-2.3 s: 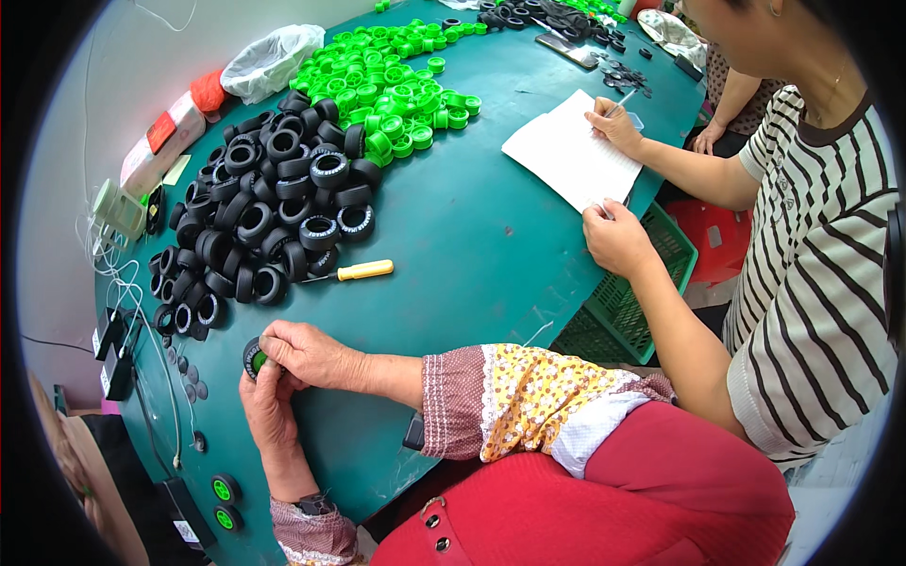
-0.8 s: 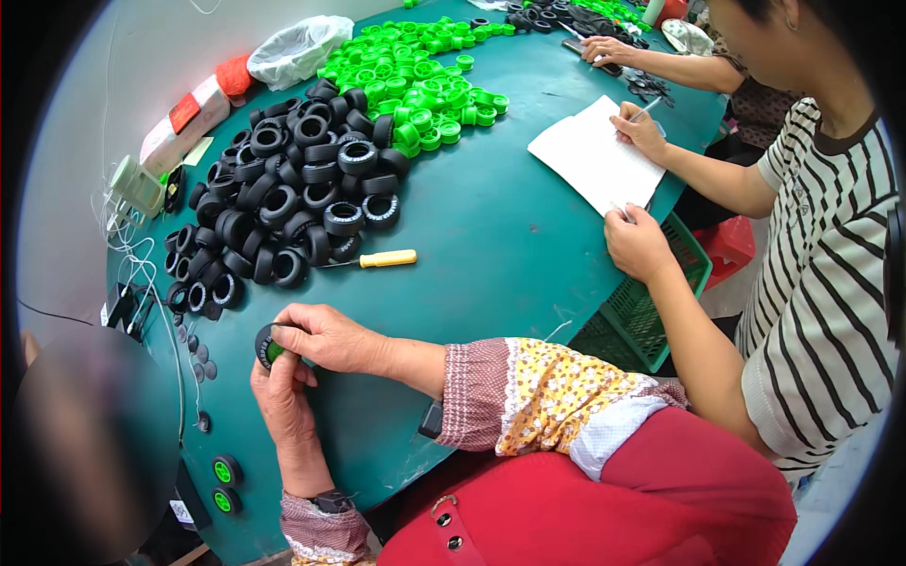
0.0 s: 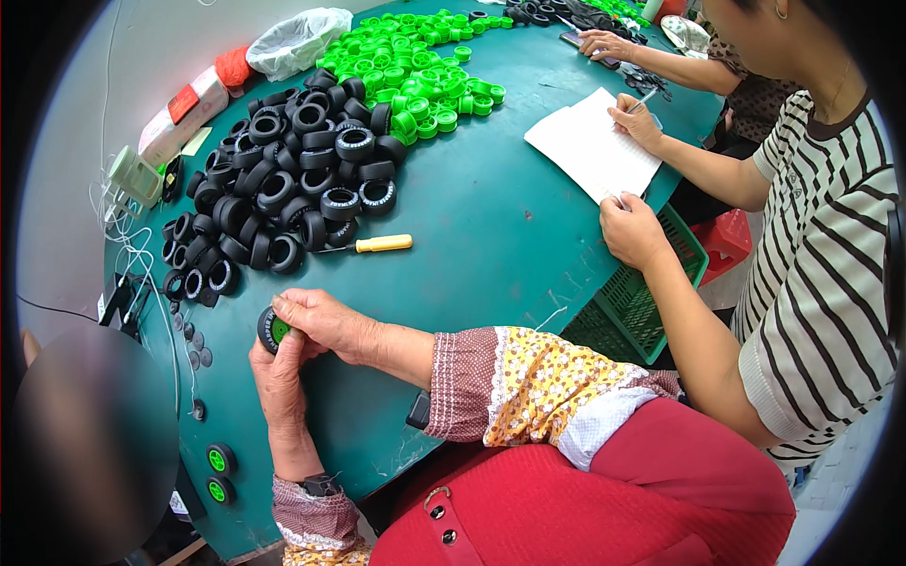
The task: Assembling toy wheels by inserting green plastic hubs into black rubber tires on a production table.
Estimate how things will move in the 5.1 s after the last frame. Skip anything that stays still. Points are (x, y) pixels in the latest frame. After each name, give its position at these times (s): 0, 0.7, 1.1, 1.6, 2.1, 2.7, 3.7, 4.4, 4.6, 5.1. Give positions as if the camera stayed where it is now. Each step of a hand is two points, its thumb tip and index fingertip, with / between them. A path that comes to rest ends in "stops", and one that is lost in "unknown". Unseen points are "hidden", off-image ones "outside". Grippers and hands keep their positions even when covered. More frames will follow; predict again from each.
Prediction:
black toy wheel with green hub: (276, 330) (279, 335) (271, 328) (272, 332) (277, 335) (271, 335) (275, 333) (281, 333) (285, 334) (279, 311)
left hand: (292, 328)/(298, 317) (295, 336)/(302, 336) (271, 328)/(281, 323) (290, 330)/(299, 318) (296, 330)/(305, 326) (284, 325)/(290, 317) (293, 328)/(302, 319) (297, 332)/(307, 334) (298, 336)/(305, 334) (295, 313)/(295, 302)
right hand: (273, 298)/(275, 323) (264, 334)/(268, 336) (265, 320)/(268, 315) (266, 312)/(269, 319) (270, 317)/(277, 329) (266, 315)/(268, 324) (268, 313)/(271, 326) (276, 299)/(279, 326) (278, 303)/(278, 325) (279, 285)/(275, 299)

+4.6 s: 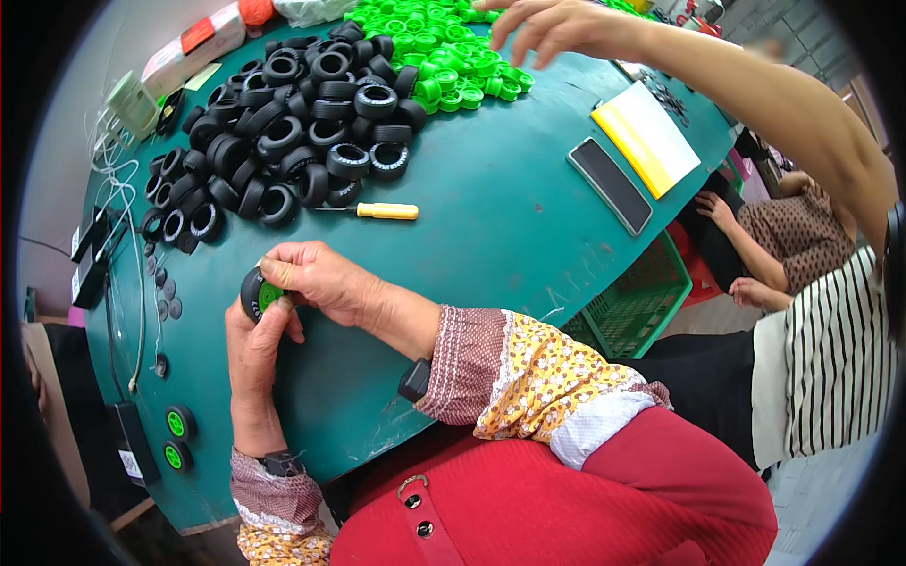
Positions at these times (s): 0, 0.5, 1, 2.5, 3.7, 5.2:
black toy wheel with green hub: (265, 294) (262, 268) (277, 276) (264, 273) (263, 277) (274, 275)
left hand: (280, 298)/(286, 296) (280, 272)/(281, 260) (299, 284)/(304, 287) (281, 274)/(286, 259) (275, 275)/(286, 273) (287, 275)/(290, 274)
right hand: (262, 259)/(259, 283) (267, 239)/(260, 254) (273, 245)/(270, 265) (272, 245)/(262, 256) (267, 244)/(256, 262) (274, 238)/(268, 270)

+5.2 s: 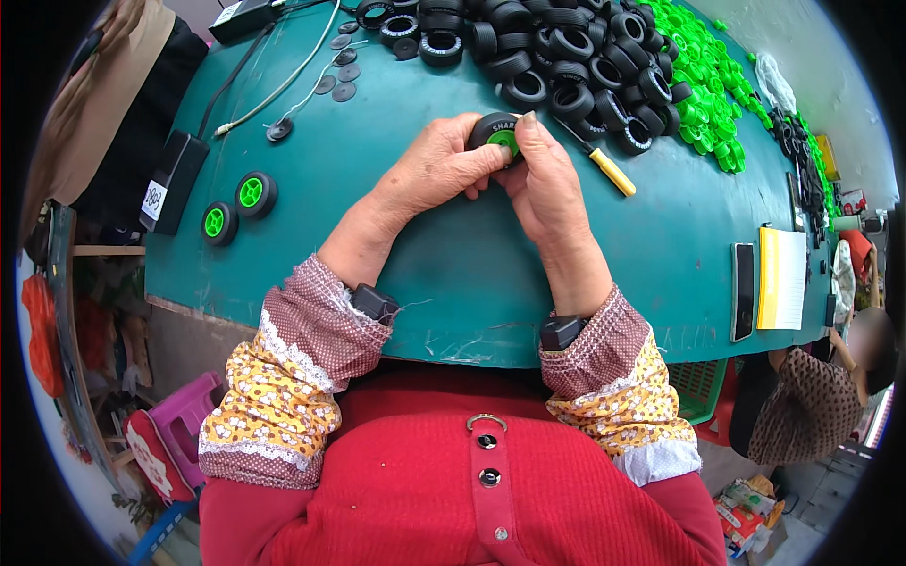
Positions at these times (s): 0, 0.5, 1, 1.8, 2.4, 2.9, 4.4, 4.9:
black toy wheel with green hub: (497, 139) (493, 125) (467, 154) (467, 146) (469, 158) (478, 149) (470, 152) (470, 154)
left hand: (511, 149)/(504, 150) (493, 123)/(500, 133) (447, 90)/(481, 109) (458, 87)/(482, 110) (455, 94)/(480, 113) (459, 92)/(484, 107) (447, 85)/(487, 117) (450, 93)/(488, 118)
right hand: (530, 112)/(495, 130) (509, 118)/(499, 101) (439, 197)/(465, 125) (444, 182)/(474, 116) (448, 190)/(468, 117) (439, 183)/(487, 123) (449, 184)/(479, 125) (445, 191)/(473, 124)

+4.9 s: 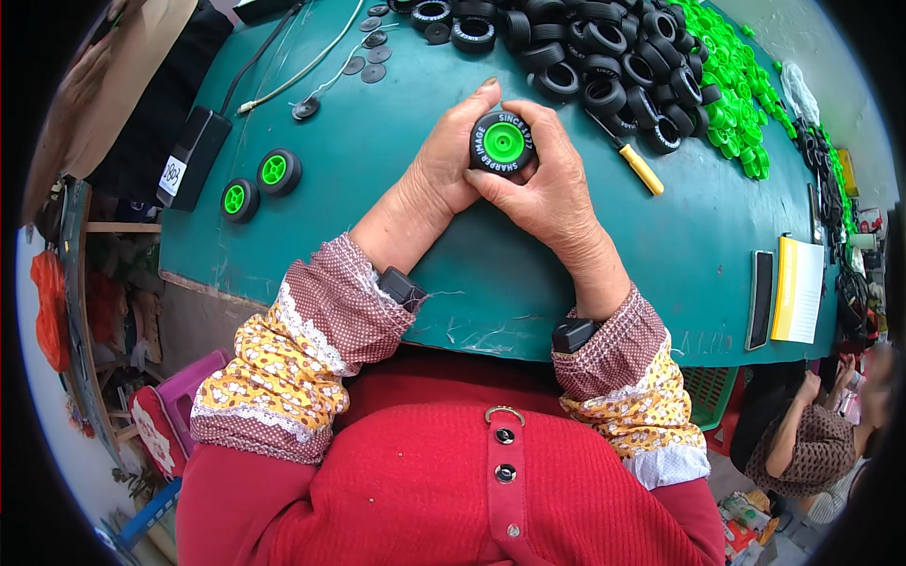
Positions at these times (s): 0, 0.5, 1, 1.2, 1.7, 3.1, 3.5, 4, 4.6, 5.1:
black toy wheel with green hub: (503, 143) (501, 148) (496, 146) (500, 151) (521, 119) (529, 119) (532, 129) (536, 132) (518, 115) (526, 129)
left hand: (484, 80)/(521, 108) (498, 92)/(509, 100) (491, 93)/(508, 108) (487, 86)/(508, 104) (520, 109)/(523, 108) (537, 133)/(528, 149) (538, 143)/(531, 156) (547, 149)/(532, 161) (521, 107)/(514, 108) (529, 121)/(532, 131)
right hand: (476, 179)/(506, 113) (475, 180)/(505, 111) (461, 185)/(501, 107) (463, 185)/(499, 103) (504, 137)/(529, 100) (551, 105)/(531, 113) (562, 105)/(530, 115) (567, 105)/(534, 115) (555, 106)/(533, 108) (553, 111)/(531, 117)

